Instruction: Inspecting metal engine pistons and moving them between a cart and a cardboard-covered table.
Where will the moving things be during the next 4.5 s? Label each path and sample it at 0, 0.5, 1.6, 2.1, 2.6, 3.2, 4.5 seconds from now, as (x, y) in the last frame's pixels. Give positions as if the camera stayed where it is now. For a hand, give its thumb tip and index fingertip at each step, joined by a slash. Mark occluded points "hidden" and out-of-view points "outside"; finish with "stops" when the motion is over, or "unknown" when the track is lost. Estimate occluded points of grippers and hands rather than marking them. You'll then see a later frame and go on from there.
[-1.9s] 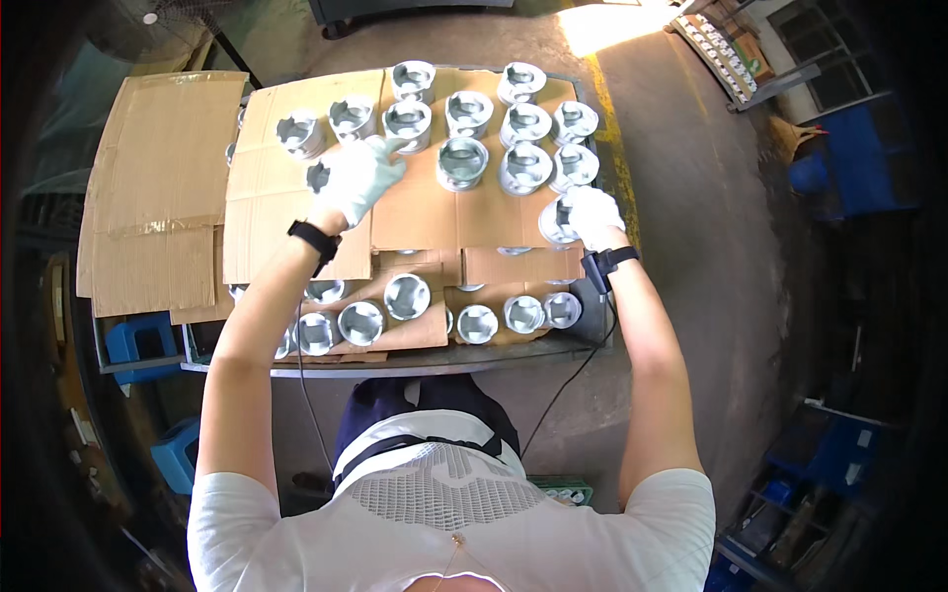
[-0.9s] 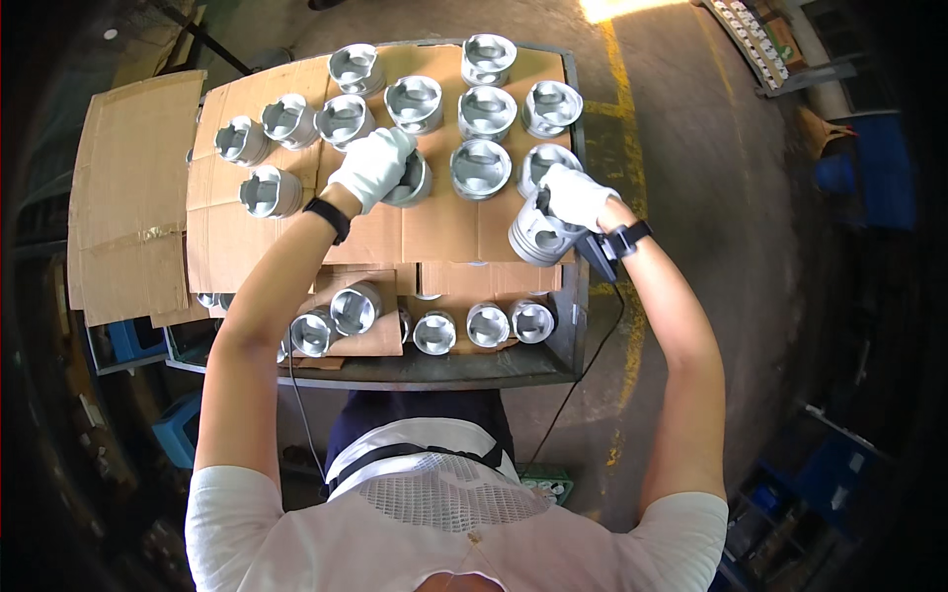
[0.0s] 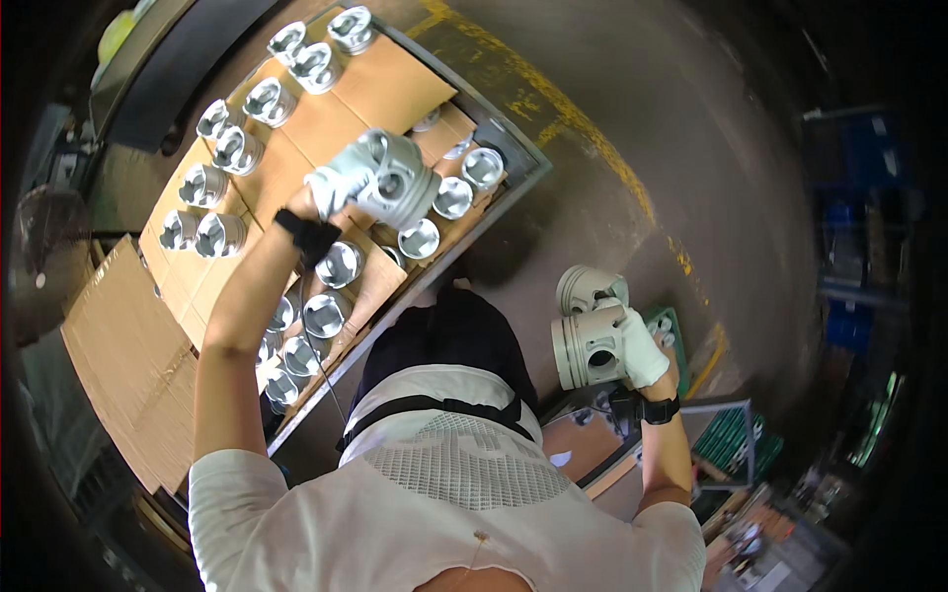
silver engine piston: (591, 348) (574, 484) (569, 454) (565, 400) (557, 393) (565, 395) (611, 425)
silver engine piston: (590, 292) (615, 456) (588, 470) (582, 417) (576, 407) (583, 410) (622, 437)
silver engine piston: (398, 189) (541, 400) (669, 465) (668, 472) (658, 470) (657, 469) (620, 469)
silver engine piston: (378, 154) (570, 365) (666, 453) (662, 451) (653, 447) (653, 449) (625, 444)
left hand: (399, 183)/(413, 167) (538, 386)/(548, 382) (661, 456)/(659, 455) (651, 462)/(653, 459) (641, 459)/(643, 456) (640, 459)/(643, 455) (610, 452)/(612, 450)
right hand: (601, 320)/(591, 312) (593, 483)/(600, 478) (586, 468)/(585, 469) (579, 417)/(578, 417) (580, 408)/(571, 402) (577, 405)/(580, 401) (616, 447)/(612, 447)

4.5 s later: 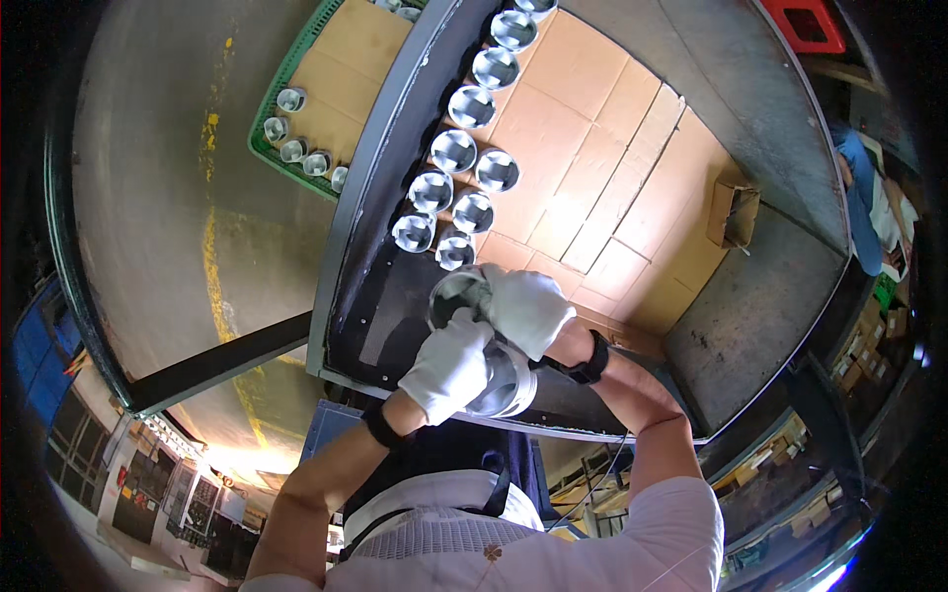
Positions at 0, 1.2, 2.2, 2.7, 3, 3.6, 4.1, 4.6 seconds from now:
silver engine piston: (499, 380) (489, 333) (470, 339) (490, 324) (573, 156) (539, 87) stops
silver engine piston: (462, 300) (526, 132) (511, 132) stops
left hand: (480, 356)/(479, 344) (458, 348)/(459, 318) (450, 343)/(447, 322) (474, 315)/(470, 309) (316, 271)/(281, 235) (301, 261)/(306, 244) (292, 263)/(308, 250) (304, 283)/(285, 263)
right hand: (482, 298)/(492, 284) (534, 139)/(538, 143) (494, 216)/(497, 219) (496, 321)/(501, 301) (581, 165)/(577, 170) (546, 103)/(539, 108) (539, 109)/(537, 116) (543, 101)/(534, 117)

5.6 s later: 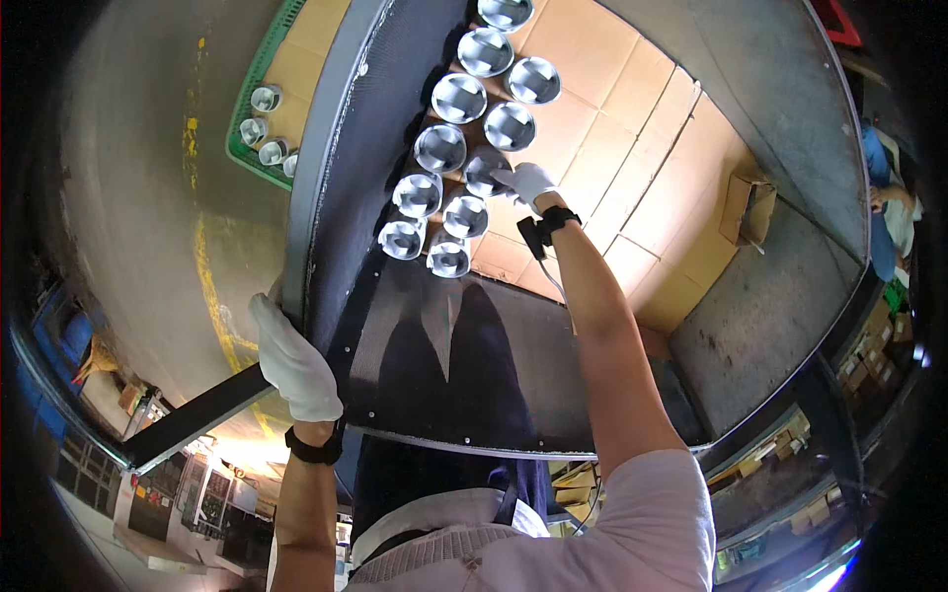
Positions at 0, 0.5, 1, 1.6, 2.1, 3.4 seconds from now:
left hand: (277, 313)/(263, 292) (287, 305)/(263, 280) (288, 303)/(265, 284) (284, 307)/(260, 284) (282, 296)/(284, 294) (379, 528)/(373, 519)
right hand: (495, 172)/(508, 191) (503, 181)/(508, 185) (490, 214)/(492, 208) (473, 210)/(495, 214) (498, 180)/(501, 178) (352, 509)/(342, 491)

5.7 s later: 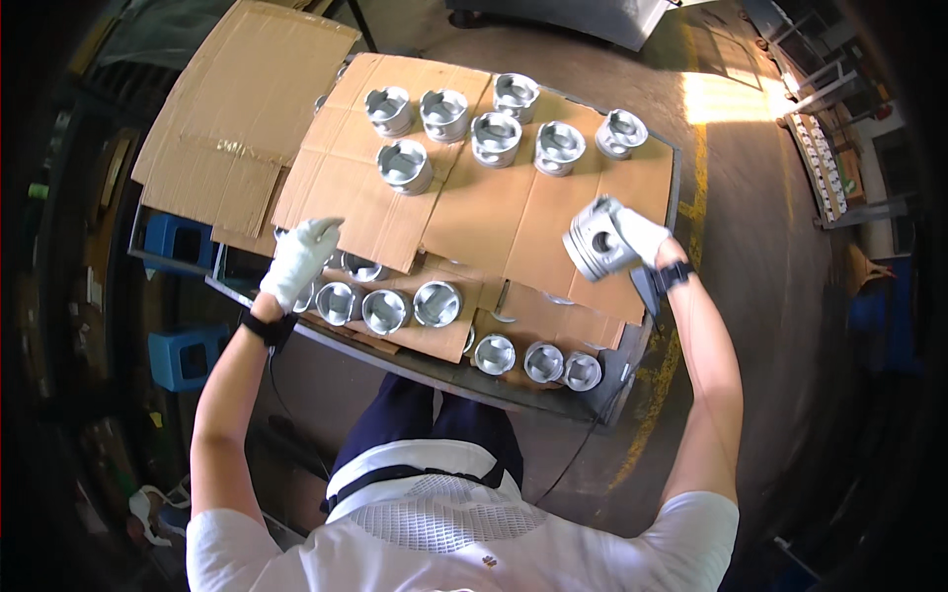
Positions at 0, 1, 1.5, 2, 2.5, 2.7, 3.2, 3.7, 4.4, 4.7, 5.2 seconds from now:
silver engine piston: (598, 241) (457, 518) (415, 556) (359, 586) outside (319, 587) (348, 538) (390, 494) (396, 499) stops
silver engine piston: hidden (453, 491) (430, 526) (384, 576) outside (327, 584) (344, 542) (384, 503) (394, 507) stops
silver engine piston: (444, 114) (456, 111) (427, 145) (451, 498) outside outside outside (406, 574) (414, 561) (416, 564) (409, 570)
silver engine piston: (404, 166) (427, 155) (407, 164) (432, 484) outside outside outside (408, 591) stops
left hand: (336, 231)/(340, 221) (435, 90)/(449, 91) (412, 144)/(422, 143) (436, 481)/(456, 489) (448, 587)/outside outside outside (425, 589)/(430, 581) (432, 580)/(435, 573) (429, 581)/(432, 573) (417, 577)/(419, 570)
right hand: (602, 220)/(592, 227) (438, 514)/(441, 499) (411, 544)/(423, 534) (353, 568)/(372, 571) outside (319, 577)/(329, 574) (345, 531)/(349, 530) (387, 490)/(387, 490) (394, 492)/(395, 491) stops

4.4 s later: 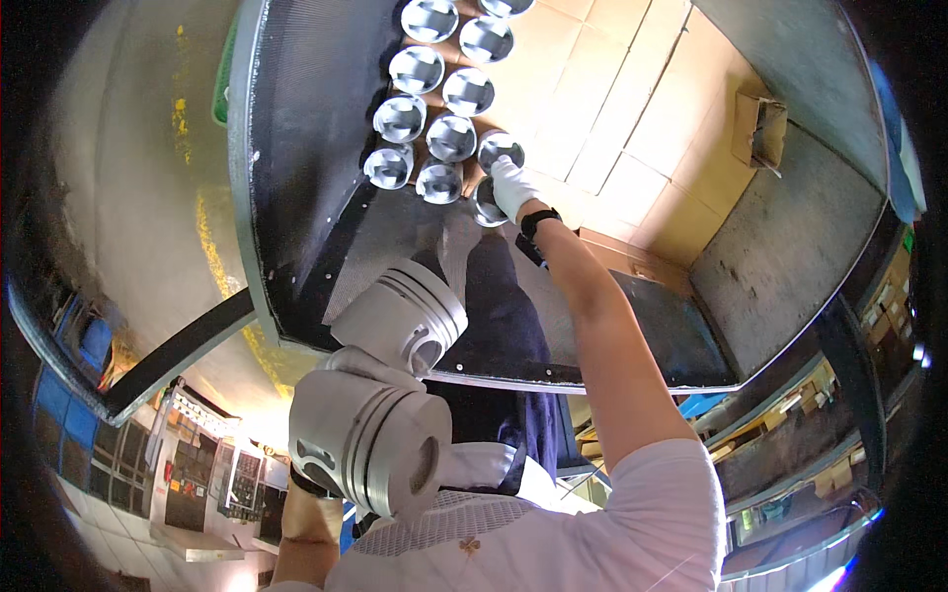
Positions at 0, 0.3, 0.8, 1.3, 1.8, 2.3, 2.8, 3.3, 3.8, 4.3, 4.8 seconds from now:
silver engine piston: (401, 318) (393, 315) (405, 310) (418, 304) (417, 299) (449, 329) (552, 342) (556, 140) (518, 107) (534, 101) (534, 101)
silver engine piston: (372, 441) (366, 436) (376, 424) (391, 412) (395, 406) (461, 430) (566, 369) (518, 340) (493, 318) (477, 314) (511, 243)
left hand: (343, 398)/(343, 364) (347, 397)/(348, 363) (376, 384)/(379, 347) (404, 390)/(407, 354) (411, 403)/(417, 367) (453, 391)/(462, 348) (537, 318)/(535, 305) (469, 312)/(480, 279) (447, 326)/(449, 289) (439, 316)/(437, 282) (476, 269)/(471, 233)
right hand: (501, 175)/(500, 170) (493, 179)/(493, 178) (492, 192)/(492, 192) (485, 189)/(485, 189) (480, 184)/(480, 184) (491, 204)/(496, 195) (534, 267)/(536, 236) (560, 149)/(553, 142) (522, 120)/(521, 112) (515, 143)/(518, 144) (518, 234)/(522, 220)

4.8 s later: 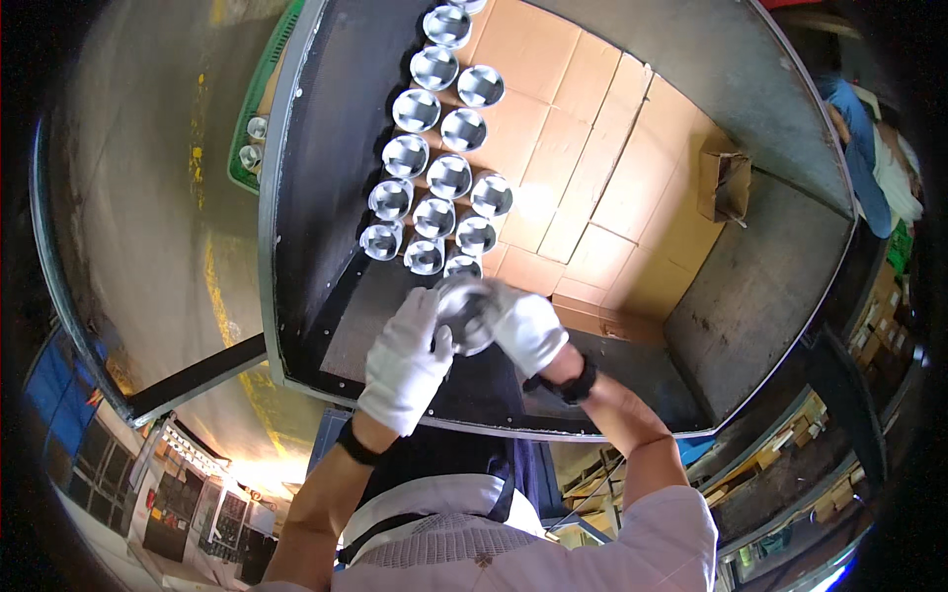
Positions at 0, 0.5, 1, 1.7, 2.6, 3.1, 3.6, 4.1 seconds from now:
silver engine piston: (465, 314) (518, 159) (509, 148) (553, 129) hidden hidden hidden hidden
left hand: (446, 333)/(442, 304) (384, 370)/(392, 346) (383, 369)/(387, 345) (418, 342)/(415, 324) (441, 537)/(438, 536) (492, 555)/(493, 556) (511, 569)/(513, 569) (485, 566)/(487, 563)
right hand: (482, 304)/(487, 293) (526, 160)/(527, 162) (513, 153)/(516, 156) (585, 248)/(587, 237) (369, 545)/(361, 533) (378, 566)/(374, 559) (371, 540)/(370, 535) (391, 555)/(390, 553)

